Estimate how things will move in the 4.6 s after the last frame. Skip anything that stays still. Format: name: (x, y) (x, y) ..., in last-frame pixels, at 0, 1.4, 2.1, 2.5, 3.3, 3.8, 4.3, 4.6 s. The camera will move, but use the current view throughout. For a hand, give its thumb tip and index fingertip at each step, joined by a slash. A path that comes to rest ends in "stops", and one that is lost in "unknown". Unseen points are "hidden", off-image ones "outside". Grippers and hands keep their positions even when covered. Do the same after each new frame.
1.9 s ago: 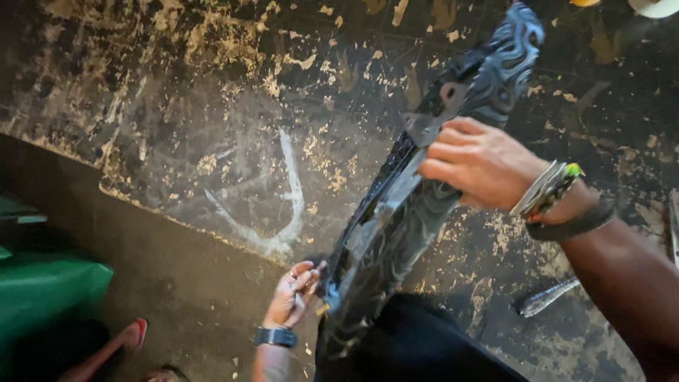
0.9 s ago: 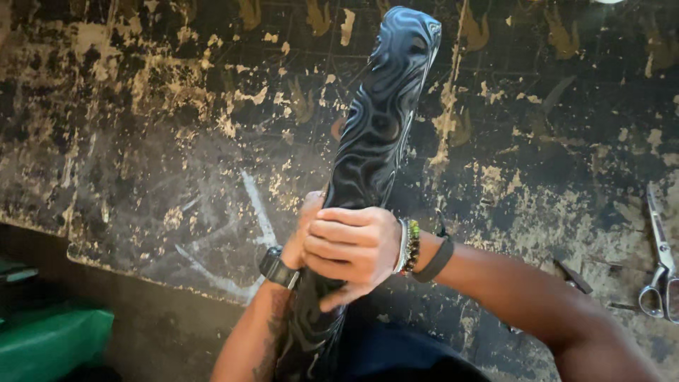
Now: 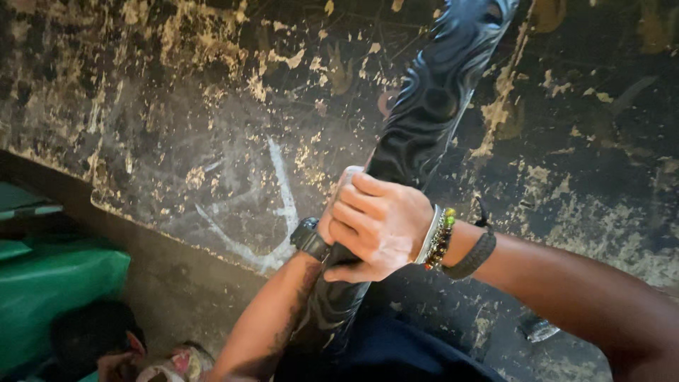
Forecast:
motorcycle seat with black patterned cover: (398, 170) (412, 217) (413, 222) (424, 202) (416, 186) (372, 179) (372, 174) (385, 171)
left hand: (324, 192)/(350, 192) (427, 332)/(429, 277) (427, 328)/(440, 279) (427, 312)/(442, 278) (404, 284)/(423, 253) (345, 252)/(369, 208) (345, 244)/(366, 197) (361, 262)/(382, 220)
right hand: (327, 278)/(338, 225) (405, 310)/(438, 259) (472, 261)/(469, 233) (411, 254)/(419, 243) (441, 265)/(452, 243) (364, 201)/(378, 172) (348, 179)/(384, 171) (366, 195)/(404, 197)

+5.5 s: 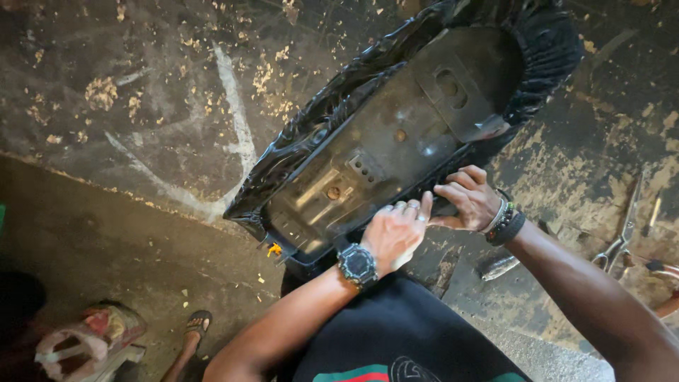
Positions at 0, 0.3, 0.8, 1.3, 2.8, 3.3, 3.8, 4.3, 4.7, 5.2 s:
motorcycle seat with black patterned cover: (408, 133) (408, 135) (409, 132) (410, 130) (414, 131) (419, 130) (418, 129) (420, 125) stops
small hammer: (512, 258) (512, 258) (512, 258) (512, 258) (512, 258) (542, 252) (493, 217) (480, 208) (477, 209) (500, 199)
left hand: (417, 227)/(426, 191) (421, 223)/(431, 192) (420, 222)/(429, 191) (421, 220)/(433, 187) (418, 229)/(423, 218) (419, 228)/(432, 205) (422, 228)/(432, 208) (424, 226)/(436, 205) stops
right hand: (432, 222)/(438, 185) (434, 222)/(439, 184) (433, 215)/(435, 186) (438, 213)/(445, 189) (448, 208)/(449, 194) (520, 256)/(522, 266) (511, 233)/(516, 210) (498, 220)/(502, 202) (500, 222)/(503, 199) (516, 212)/(528, 205)

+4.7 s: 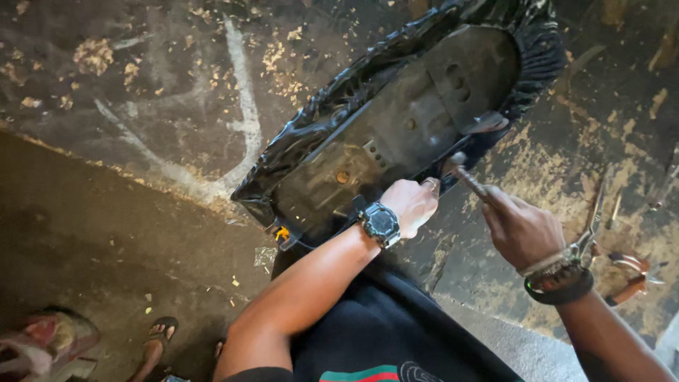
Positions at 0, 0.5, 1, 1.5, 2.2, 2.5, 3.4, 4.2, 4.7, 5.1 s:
small hammer: (477, 188) (496, 179) (472, 183) (473, 183) (457, 191) (458, 190) (489, 202) (471, 201) (492, 192) (475, 196)
left hand: (413, 219)/(425, 192) (415, 215)/(425, 193) (415, 214)/(421, 202) (416, 215)/(422, 201) (421, 213)/(422, 208) (417, 214)/(419, 211) (414, 218)/(422, 189) stops
right hand: (486, 208)/(487, 188) (500, 199)/(509, 193) (489, 201)/(482, 188) (487, 201)/(483, 185) (453, 199)/(460, 189) (456, 197)/(458, 181) (485, 232)/(497, 215) (484, 222)/(486, 196) (489, 214)/(494, 188) (486, 215)/(490, 188)

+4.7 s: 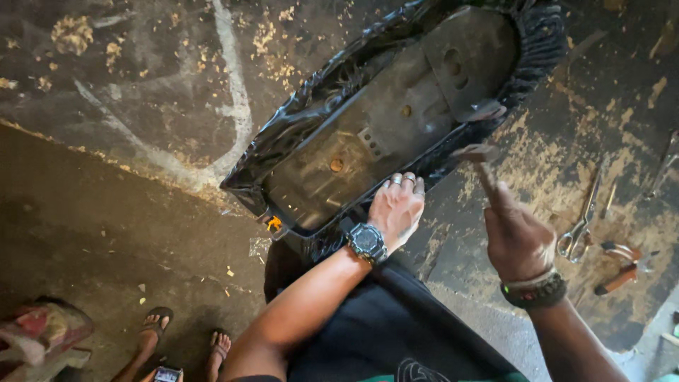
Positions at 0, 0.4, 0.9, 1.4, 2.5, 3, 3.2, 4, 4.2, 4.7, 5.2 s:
motorcycle seat with black patterned cover: (404, 110) (401, 113) (408, 110) (403, 113) (404, 110) (407, 108) (402, 111) (407, 107) (408, 103) (423, 60) outside
small hammer: (488, 183) (471, 187) (481, 187) (472, 187) (454, 208) (467, 199) (445, 197) (504, 191) (514, 218) (522, 202) (522, 202)
left hand: (413, 206)/(415, 184) (413, 208)/(415, 183) (410, 208)/(419, 187) (407, 210)/(418, 189) (412, 209)/(420, 195) (409, 208)/(415, 194) (410, 208)/(415, 194) (409, 213)/(417, 190) (394, 213)/(406, 187) (366, 176)/(364, 155) (225, 49)/outside
right hand: (484, 205)/(490, 179) (481, 206)/(486, 179) (475, 203)/(482, 178) (476, 206)/(482, 182) (467, 232)/(471, 210) (463, 223)/(472, 196) (454, 231)/(459, 200) (498, 221)/(509, 199) (497, 219)/(525, 207) (370, 172)/(413, 126) (240, 18)/outside

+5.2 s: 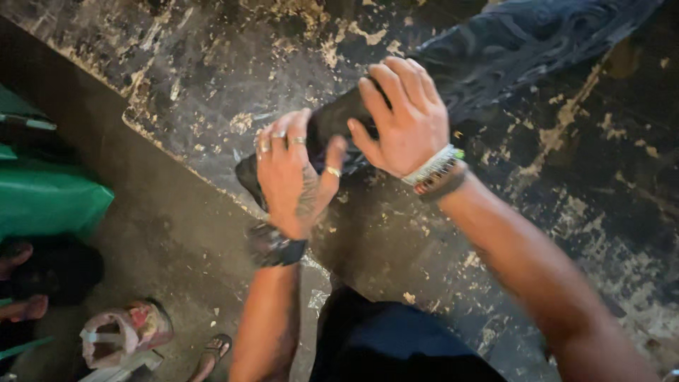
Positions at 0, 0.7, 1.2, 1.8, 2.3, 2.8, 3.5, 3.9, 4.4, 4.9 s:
motorcycle seat with black patterned cover: (456, 74) (458, 174) (462, 181) (454, 173) (458, 175) (459, 174) (459, 168) (465, 163) (440, 88) (422, 61)
left hand: (339, 147)/(308, 109) (381, 282)/(377, 240) (383, 286)/(382, 263) (377, 262)/(354, 231) (347, 187)/(339, 169) (347, 180)/(337, 170) (390, 269)/(377, 235) (380, 266)/(366, 239) (310, 148)/(292, 127) (286, 93)/(276, 86)
right hand: (352, 132)/(362, 80) (435, 255)/(422, 227) (437, 275)/(430, 250) (426, 263)/(423, 223) (394, 162)/(395, 152) (387, 156)/(384, 152) (441, 254)/(446, 232) (427, 248)/(424, 239) (341, 133)/(337, 108) (297, 86)/(316, 75)

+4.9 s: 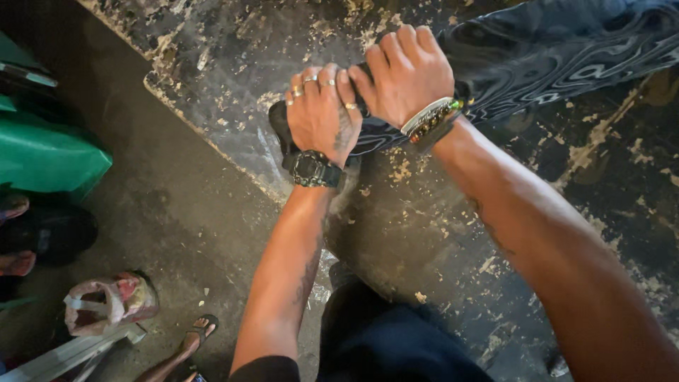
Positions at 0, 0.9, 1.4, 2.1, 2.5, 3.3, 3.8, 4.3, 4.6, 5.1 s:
motorcycle seat with black patterned cover: (483, 69) (491, 69) (531, 135) (511, 180) (509, 187) stops
left hand: (343, 77)/(332, 68) (367, 86)/(354, 71) (434, 213)/(430, 191) (452, 275)/(458, 263) (452, 284)/(461, 263) (453, 286)/(457, 268) (449, 289)/(451, 275) (453, 285)/(455, 267) (453, 286)/(455, 271) (440, 284)/(446, 267)
right hand: (359, 72)/(380, 64) (365, 50)/(390, 67) (424, 177)/(437, 184) (460, 284)/(469, 257) (465, 287)/(470, 259) (467, 284)/(473, 268) (468, 282)/(470, 276) (466, 277)/(468, 267) (464, 276)/(468, 271) (461, 283)/(462, 269)

